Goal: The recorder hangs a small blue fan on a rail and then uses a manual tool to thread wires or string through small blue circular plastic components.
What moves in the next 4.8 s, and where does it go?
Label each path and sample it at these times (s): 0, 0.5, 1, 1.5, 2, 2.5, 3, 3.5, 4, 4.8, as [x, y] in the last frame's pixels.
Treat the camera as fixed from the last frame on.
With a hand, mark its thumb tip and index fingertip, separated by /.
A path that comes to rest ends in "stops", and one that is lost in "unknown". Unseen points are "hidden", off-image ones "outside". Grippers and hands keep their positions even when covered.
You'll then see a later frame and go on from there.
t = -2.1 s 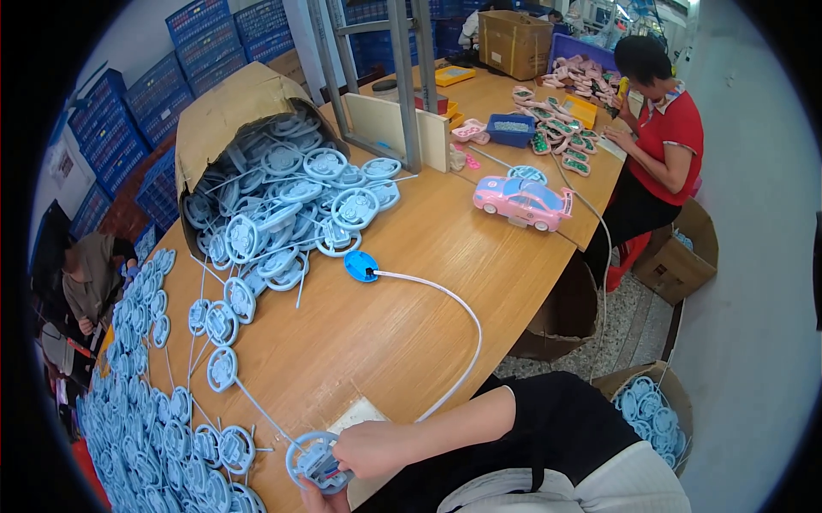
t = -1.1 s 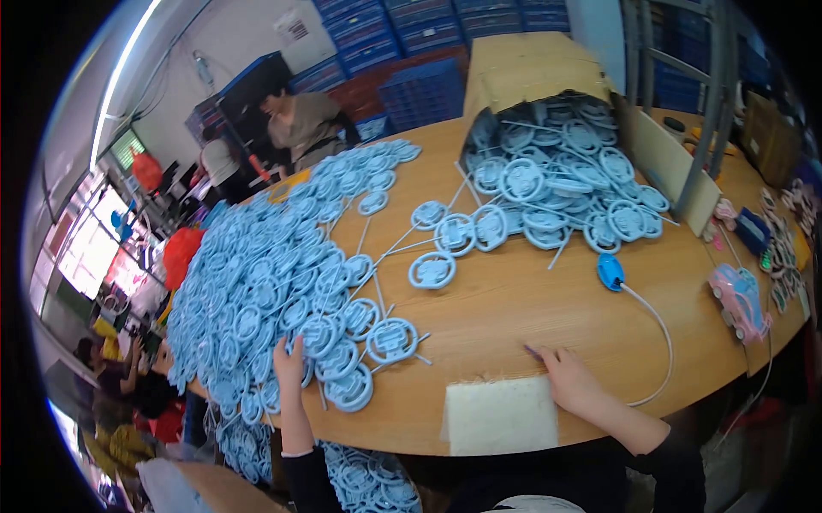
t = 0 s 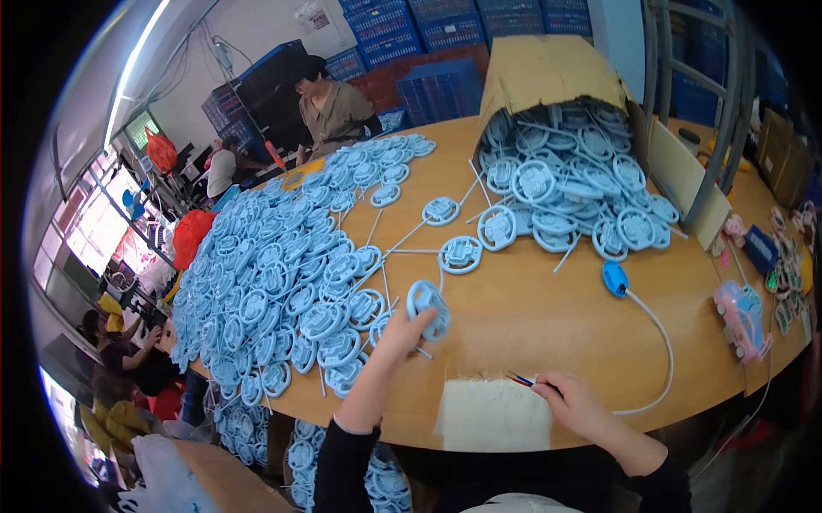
light blue steering-wheel toy remote with antenna: [428, 309] [479, 398] [475, 405] [469, 402] [470, 394] [464, 391] stops
white cable with red and blue probe tips: [670, 357] [656, 378] [653, 385] [659, 388] [651, 397] stops
left hand: [433, 316]/[433, 308] [462, 415]/[462, 386] [450, 420]/[455, 390] [440, 416]/[457, 393] [452, 411]/[466, 387] [447, 411]/[460, 388] [446, 415]/[465, 392] [447, 410]/[465, 389] [446, 409]/[460, 386] [446, 409]/[458, 381]
right hand: [542, 388]/[545, 387] [507, 412]/[513, 416] [501, 420]/[510, 424] [489, 425]/[499, 425] [485, 416]/[493, 413] [482, 416]/[488, 411] [481, 414]/[488, 410] stops

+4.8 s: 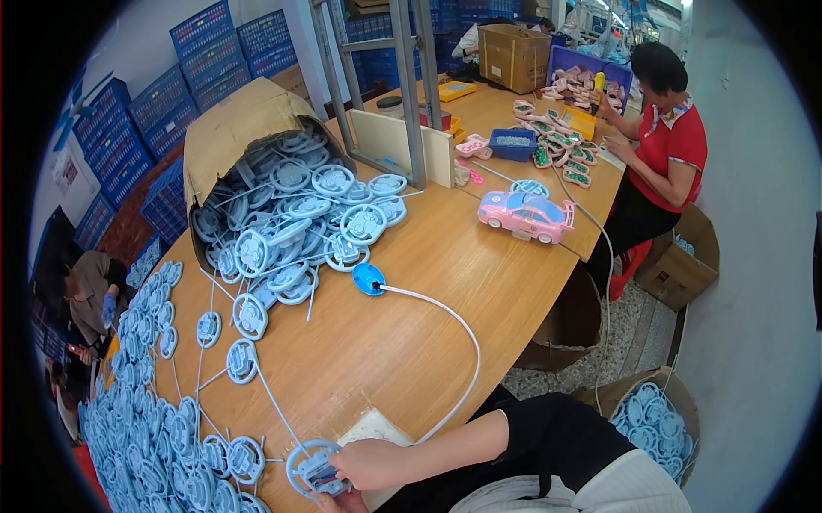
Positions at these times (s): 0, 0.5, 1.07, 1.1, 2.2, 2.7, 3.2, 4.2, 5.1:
light blue steering-wheel toy remote with antenna: [320, 469] [318, 468] [320, 467] [320, 467] [321, 467] [320, 467] [324, 466] [337, 456] [341, 454]
left hand: [321, 495]/[316, 464] [317, 491]/[310, 467] [320, 488]/[312, 467] [320, 487]/[312, 467] [324, 490]/[315, 468] [321, 489]/[315, 470] [324, 487]/[322, 469] [333, 479]/[324, 464] [333, 477]/[326, 461]
right hand: [345, 478]/[350, 471] [345, 477]/[349, 470] [346, 475]/[350, 469] [346, 475]/[350, 469] [346, 475]/[351, 467] [344, 474]/[350, 467] [350, 472]/[354, 466] [358, 463]/[368, 457] [361, 461]/[370, 456]

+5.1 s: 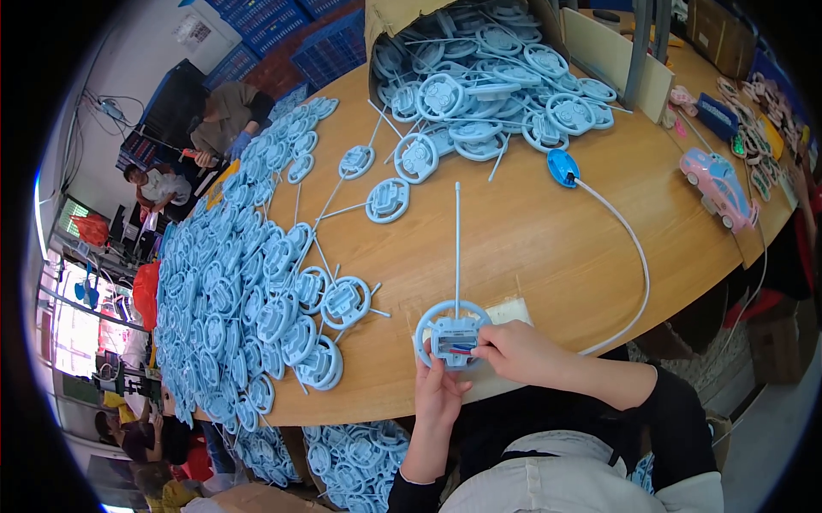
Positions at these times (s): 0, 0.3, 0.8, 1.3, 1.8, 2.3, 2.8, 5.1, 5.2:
white cable with red and blue probe tips: [647, 282] [629, 264] [644, 261] [649, 265] [647, 261] [646, 265] [645, 265] [641, 256] [644, 256]

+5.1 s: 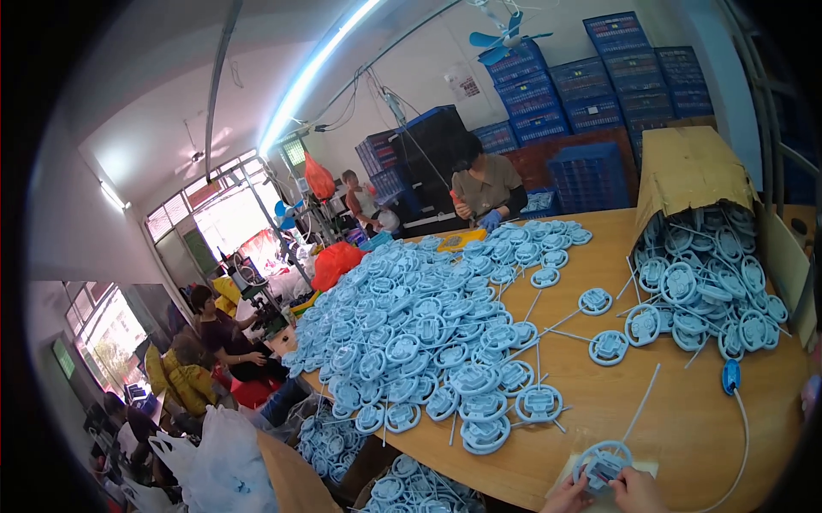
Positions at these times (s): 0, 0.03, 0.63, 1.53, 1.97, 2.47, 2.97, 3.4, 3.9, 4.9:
white cable with red and blue probe tips: [746, 454] [748, 455] [748, 454] [748, 452] [747, 452] [748, 453] [748, 451] [746, 436] [748, 438] [754, 440]

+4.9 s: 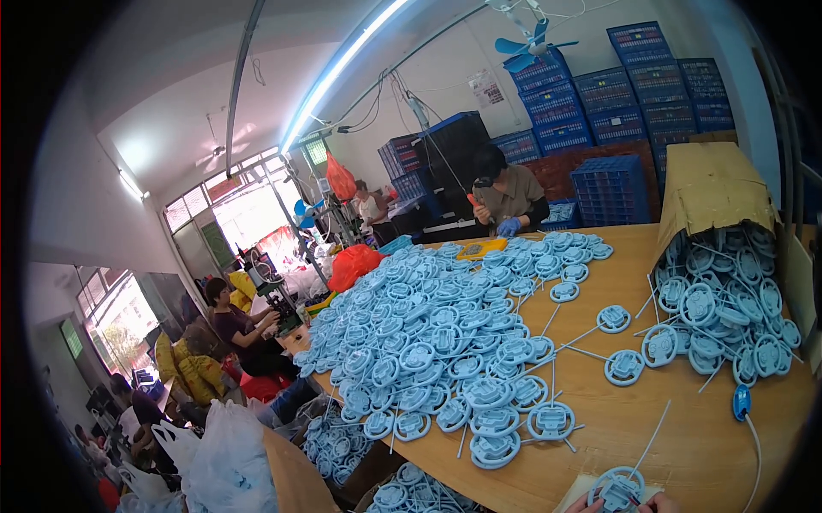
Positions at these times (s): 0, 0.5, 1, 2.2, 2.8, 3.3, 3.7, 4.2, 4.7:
light blue steering-wheel toy remote with antenna: [616, 491] [618, 492] [619, 490] [609, 495] [607, 492] [600, 488] stops
white cable with red and blue probe tips: [758, 468] [759, 466] [757, 464] [743, 493] [741, 497] outside outside outside outside
left hand: [601, 502]/[606, 489] [605, 499]/[612, 485] [606, 497]/[612, 483] [589, 500]/[601, 491] [588, 496]/[598, 488] [585, 494]/[594, 479] stops
right hand: [645, 507]/[648, 504] [643, 508]/[646, 503] [642, 508]/[645, 501] [621, 511]/[629, 511] [617, 508]/[626, 508] [610, 503]/[616, 504] [608, 501]/[614, 501] stops

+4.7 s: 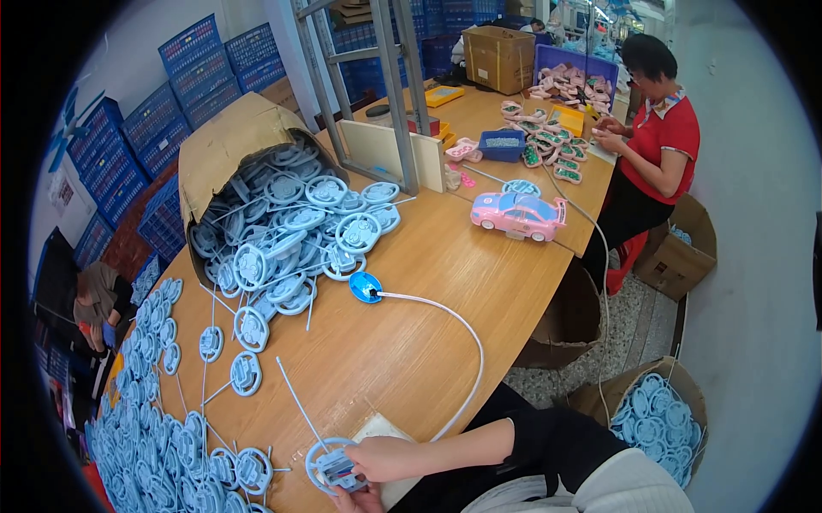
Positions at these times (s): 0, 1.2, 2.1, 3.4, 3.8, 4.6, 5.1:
light blue steering-wheel toy remote with antenna: [338, 466] [337, 465] [338, 465] [321, 469] outside hidden hidden
white cable with red and blue probe tips: [483, 357] [481, 356] [481, 358] [453, 337] [449, 328] [458, 315] [458, 315]
left hand: [338, 489]/[335, 467] [333, 485]/[337, 464] [338, 485]/[334, 464] [319, 493]/[308, 481] outside outside/[286, 512] [349, 508]/[315, 500]
right hand: [358, 470]/[362, 463] [354, 469]/[359, 464] [355, 476]/[359, 466] [378, 453]/[390, 444] [391, 431]/[385, 425] [314, 305]/[312, 298] [252, 356]/[246, 341]

